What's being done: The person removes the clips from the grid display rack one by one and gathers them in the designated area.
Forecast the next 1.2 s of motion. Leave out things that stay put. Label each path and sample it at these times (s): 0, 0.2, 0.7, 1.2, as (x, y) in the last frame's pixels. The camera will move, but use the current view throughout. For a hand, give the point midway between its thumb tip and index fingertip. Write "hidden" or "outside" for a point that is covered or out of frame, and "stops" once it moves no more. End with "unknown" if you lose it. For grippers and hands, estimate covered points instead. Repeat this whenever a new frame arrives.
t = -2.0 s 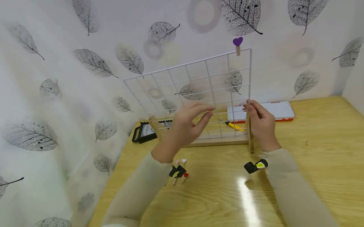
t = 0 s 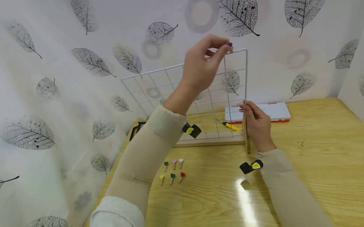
purple heart wooden clip: (230, 47) (216, 54) (180, 120) (159, 178)
left hand: (229, 45) (215, 53) (180, 119) (159, 176)

